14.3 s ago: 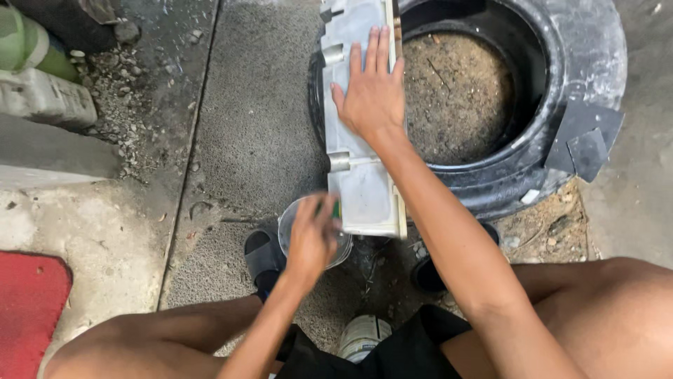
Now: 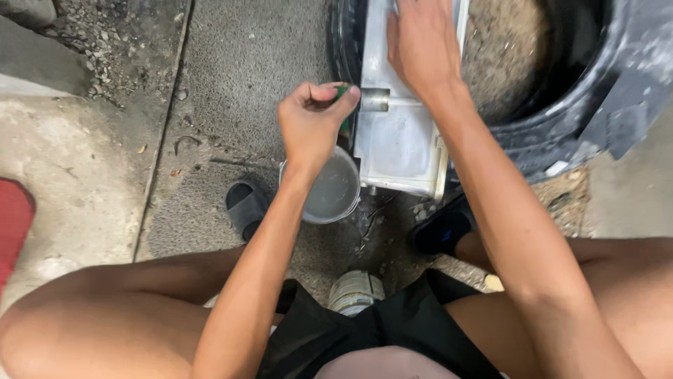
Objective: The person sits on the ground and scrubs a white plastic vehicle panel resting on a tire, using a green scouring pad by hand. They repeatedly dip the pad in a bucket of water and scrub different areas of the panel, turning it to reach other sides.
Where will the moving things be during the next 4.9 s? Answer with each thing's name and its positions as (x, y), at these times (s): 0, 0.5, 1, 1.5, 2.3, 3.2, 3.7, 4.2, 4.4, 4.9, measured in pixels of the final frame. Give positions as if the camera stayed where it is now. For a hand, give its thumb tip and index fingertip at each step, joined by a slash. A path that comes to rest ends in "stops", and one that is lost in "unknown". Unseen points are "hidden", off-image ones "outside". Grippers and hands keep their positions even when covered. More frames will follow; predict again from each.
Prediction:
green and yellow scouring pad: (344, 107) (378, 72) (379, 73) (372, 51) (381, 41) (428, 126) (427, 130) (436, 109) (435, 101) (430, 120)
long silvery-white vehicle panel: hidden (399, 63) (399, 63) (399, 63) (399, 63) (397, 38) (401, 35) (413, 38) stops
left hand: (353, 93)/(341, 98) (369, 41)/(360, 37) (372, 44)/(365, 53) (356, 54)/(362, 42) (346, 102)/(344, 88) (428, 153)/(382, 103) (454, 160)/(395, 102) (468, 167)/(403, 106) (462, 165)/(402, 105) (472, 168)/(404, 106)

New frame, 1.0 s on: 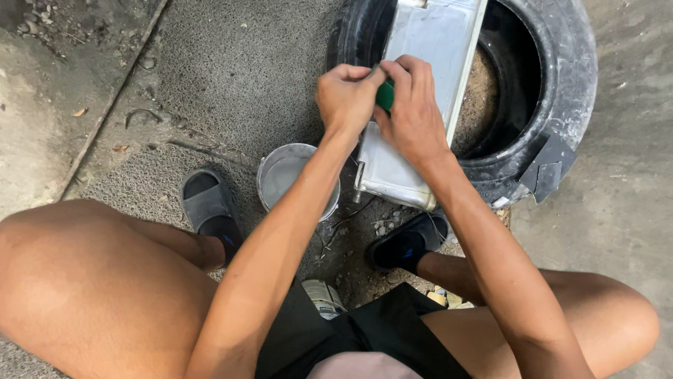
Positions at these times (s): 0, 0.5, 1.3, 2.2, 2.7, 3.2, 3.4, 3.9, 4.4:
green and yellow scouring pad: (385, 95) (383, 74) (397, 67) (425, 149) (423, 153) (431, 136) (431, 129) (428, 144) (419, 145)
long silvery-white vehicle panel: (421, 93) (421, 93) (421, 93) (426, 68) (427, 67) (436, 72) (434, 71) (435, 71) (443, 69)
left hand: (381, 69)/(371, 75) (365, 73)/(371, 64) (347, 114)/(346, 100) (418, 173)/(382, 122) (437, 183)/(395, 123) (447, 191)/(401, 128) (442, 189)/(401, 127) (450, 192)/(402, 128) (440, 194)/(398, 131)
right hand: (376, 110)/(387, 61) (375, 90)/(393, 53) (385, 74)/(402, 61) (422, 164)/(422, 138) (426, 164)/(425, 135) (446, 161)/(434, 126) (443, 161)/(433, 127) (438, 160)/(428, 143) (428, 163)/(419, 154)

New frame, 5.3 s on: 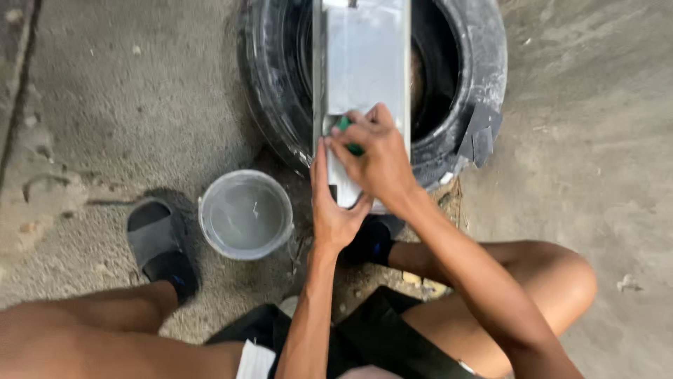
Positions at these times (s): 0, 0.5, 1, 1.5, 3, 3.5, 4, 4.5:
green and yellow scouring pad: (348, 136) (347, 173) (346, 162) (346, 145) (357, 161) (354, 171) (352, 138) (355, 187)
long silvery-white vehicle panel: (364, 86) (362, 86) (362, 92) (368, 99) (368, 101) (370, 97) (369, 105) (369, 96)
left hand: (375, 196)/(322, 140) (385, 208)/(321, 147) (390, 210)/(328, 148) (392, 207)/(330, 147) (390, 203)/(332, 145) (394, 205)/(334, 146) (398, 205)/(335, 145) (391, 192)/(337, 141)
right hand: (340, 160)/(344, 157) (340, 186)/(343, 180) (346, 179)/(345, 174) (362, 188)/(351, 178) (372, 197)/(364, 189) (369, 182)/(357, 171) (368, 181)/(360, 171) (369, 188)/(357, 189)

